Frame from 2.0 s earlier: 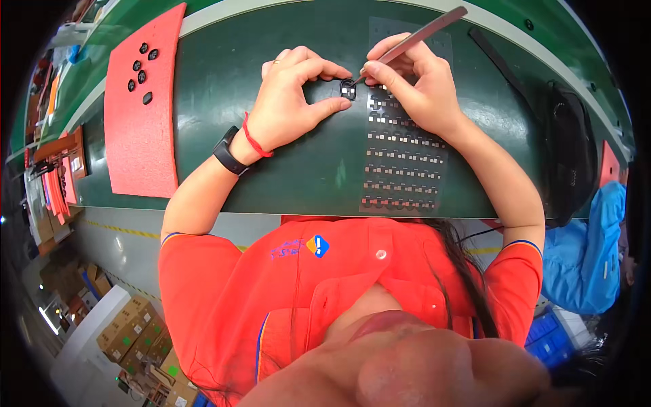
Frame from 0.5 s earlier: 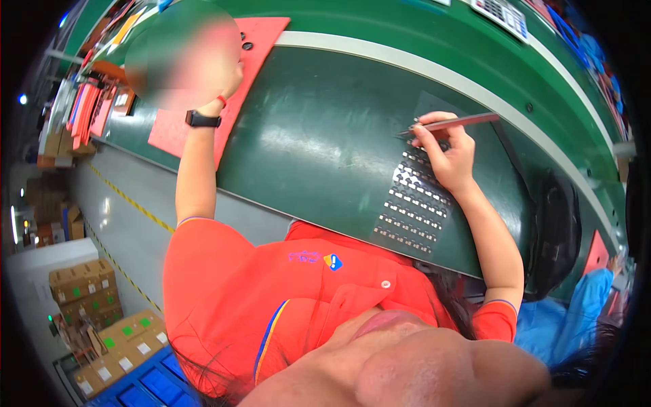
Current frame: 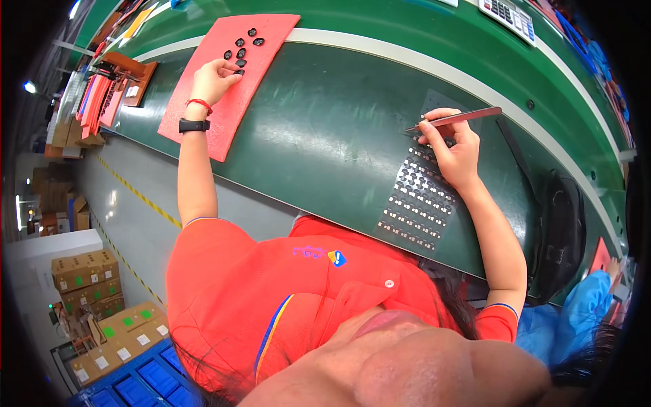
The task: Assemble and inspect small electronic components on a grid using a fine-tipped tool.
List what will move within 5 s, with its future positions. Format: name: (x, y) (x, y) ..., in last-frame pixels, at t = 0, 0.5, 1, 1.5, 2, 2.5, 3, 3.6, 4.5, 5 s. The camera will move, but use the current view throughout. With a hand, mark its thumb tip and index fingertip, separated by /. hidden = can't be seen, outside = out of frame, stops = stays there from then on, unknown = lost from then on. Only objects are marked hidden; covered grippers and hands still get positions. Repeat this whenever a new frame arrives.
metal tweezers: (455, 119) (456, 116) (458, 114) (460, 111) (502, 119) (510, 124) (509, 126) (504, 128) (517, 126) (510, 117)
black oval plastic housing: (239, 72) (226, 71) stops
black oval plastic housing: (530, 104) (530, 104) (530, 104) (530, 104) (530, 104) (530, 104) (530, 104) (530, 104) (530, 104) (467, 62)
tiny flex circuit with metal pads: hidden hidden hidden hidden hidden hidden hidden (466, 142) (479, 132) (471, 126)
left hand: (239, 77)/(234, 69) (224, 65)/(221, 65) (239, 58)/(231, 58) (240, 42)/(237, 40) (428, 144)/(444, 126) (433, 171)/(460, 151) unknown

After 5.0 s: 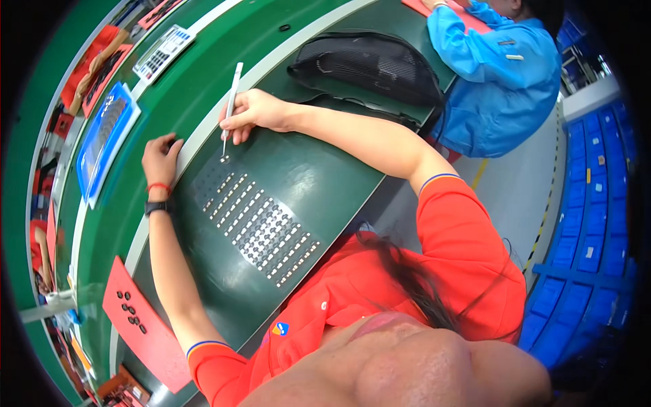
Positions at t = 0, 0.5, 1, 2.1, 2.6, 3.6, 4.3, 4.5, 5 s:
metal tweezers: (231, 108) (207, 148) (196, 178) (200, 192) (201, 194) (201, 195) (215, 204) (216, 197) (209, 186)
black oval plastic housing: (174, 140) (194, 251) (181, 263) (180, 262) (180, 261) (180, 259) (179, 266) (181, 266) (171, 281)
tiny flex circuit with metal pads: (225, 160) (204, 208) (203, 233) (209, 243) (209, 243) (212, 241) (214, 239) (214, 239) (198, 247)
left hand: (178, 142)/(172, 135) (212, 244)/(199, 233) (216, 249)/(203, 235) (221, 248)/(208, 236) (220, 250)/(208, 236) (220, 248)/(208, 236) (219, 248)/(207, 235) (218, 247)/(208, 234) (202, 253)/(192, 245)
right hand: (222, 123)/(222, 124) (200, 168)/(200, 166) (193, 196)/(192, 192) (200, 211)/(198, 207) (200, 212)/(198, 206) (201, 216)/(198, 210) (214, 235)/(204, 231) (212, 224)/(205, 222) (206, 211)/(199, 204)

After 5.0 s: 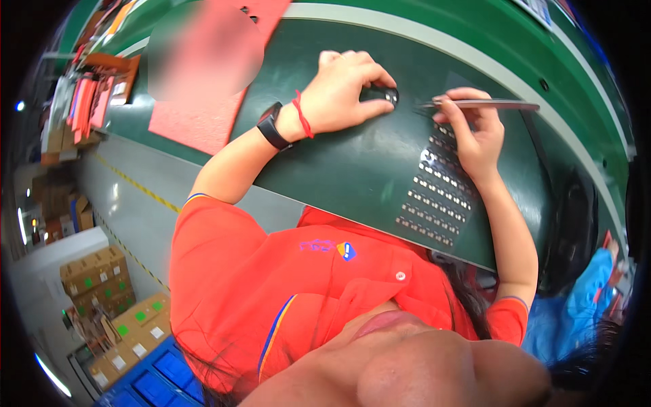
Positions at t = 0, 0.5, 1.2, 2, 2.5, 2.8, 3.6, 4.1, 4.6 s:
metal tweezers: (478, 105) (473, 100) (519, 103) (514, 101) (520, 104) (517, 104) (522, 104) (488, 103) (472, 103)
black oval plastic housing: (543, 84) (543, 84) (543, 84) (543, 84) (543, 84) (528, 68) (495, 39) (431, 132) (425, 125)
tiny flex circuit with metal pads: hidden hidden hidden hidden hidden (471, 113) (475, 113) (434, 123) (412, 128)
left hand: (384, 104)/(386, 87) (217, 26)/(209, 22) (449, 151)/(473, 123) (444, 147)/(471, 123) (451, 150)/(474, 124) (450, 150)/(473, 125) (492, 49)/(486, 38) (405, 137)/(426, 116) (398, 135)/(411, 117)
right hand: (447, 104)/(449, 92) (439, 103)/(442, 92) (498, 102)/(500, 94) (492, 101)/(493, 96) (497, 105)/(498, 96) (498, 104)/(497, 96) (507, 102)/(504, 95) (472, 103)/(467, 96) (445, 112)/(446, 101)

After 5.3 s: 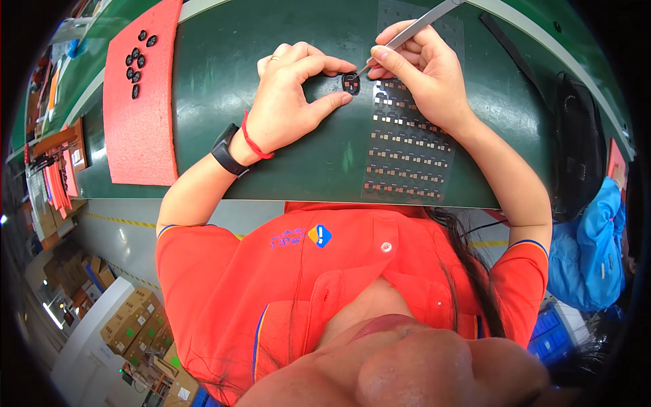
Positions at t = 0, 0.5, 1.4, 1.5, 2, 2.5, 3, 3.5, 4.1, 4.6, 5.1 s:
metal tweezers: (412, 34) (408, 36) (418, 37) (421, 38) (423, 40) (428, 60) (426, 47) (419, 41) (421, 40) (414, 33) (407, 25)
black oval plastic housing: (350, 83) (350, 84) (350, 84) (350, 84) (351, 84) (351, 85) (352, 85) (353, 84) (326, 70) hidden hidden
tiny flex circuit with metal pads: (351, 84) (350, 85) (350, 85) (351, 86) (351, 86) (351, 86) (352, 86) (353, 85) (326, 71) hidden hidden

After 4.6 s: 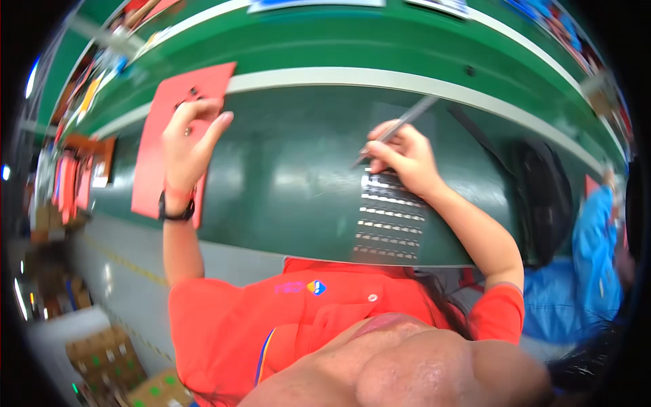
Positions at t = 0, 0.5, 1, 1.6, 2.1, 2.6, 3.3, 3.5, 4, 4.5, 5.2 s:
metal tweezers: (397, 128) (392, 122) (384, 124) (386, 129) (387, 133) (393, 136) (426, 105) (422, 102) stops
black oval plastic housing: (469, 70) (469, 70) (469, 70) (469, 70) (437, 63) (409, 58) (350, 148) stops
left hand: (212, 121)/(209, 112) (208, 366)/(208, 333) (197, 337)/(201, 280) (422, 27)/(423, 22) (433, 66)/(441, 62) (408, 63)/(411, 56) (347, 152)/(356, 140) (357, 159)/(368, 141) (362, 167)/(377, 147) unknown
right hand: (373, 145)/(372, 135) (368, 145)/(368, 136) (364, 147)/(365, 138) (360, 158)/(364, 148) (362, 167)/(365, 158) (364, 164)/(365, 153) (400, 118)/(401, 106) (397, 114)/(398, 102) (399, 114)/(398, 105) (399, 116)/(399, 106) (402, 110)/(399, 104)

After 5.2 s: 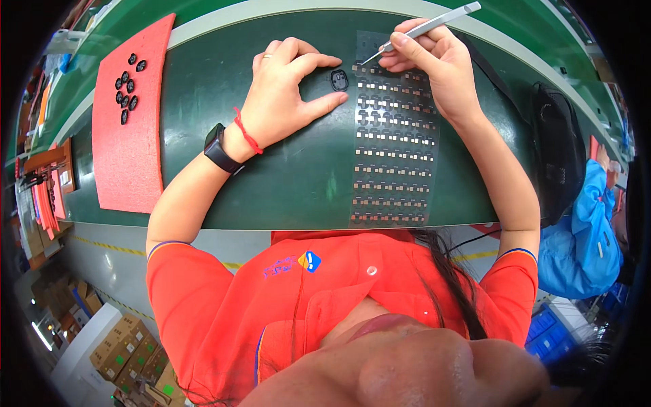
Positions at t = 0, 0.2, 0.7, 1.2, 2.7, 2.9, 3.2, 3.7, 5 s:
metal tweezers: (420, 32) (409, 31) (405, 42) (400, 46) (396, 47) (395, 47) (399, 48) (412, 59) (412, 47)
black oval plastic housing: (339, 79) (339, 79) (339, 92) (342, 94) (346, 93) (345, 93) (346, 93) (343, 94) hidden
tiny flex circuit with metal pads: (358, 68) (347, 71) (343, 92) (342, 96) (344, 96) (342, 97) (343, 97) (343, 98) hidden
left hand: (337, 98)/(334, 64) (340, 102)/(334, 67) (334, 112)/(343, 79) (335, 111)/(340, 87) (337, 110)/(340, 85) (337, 110)/(340, 85) (337, 111)/(340, 86) (336, 110)/(340, 87) (157, 71)/(150, 65)
right hand: (400, 37)/(394, 30) (387, 38)/(383, 31) (378, 59)/(376, 50) (373, 63)/(372, 54) (370, 66)/(370, 56) (369, 68)/(370, 57) (367, 75)/(368, 62) (371, 83)/(371, 75) (386, 58)/(384, 45)

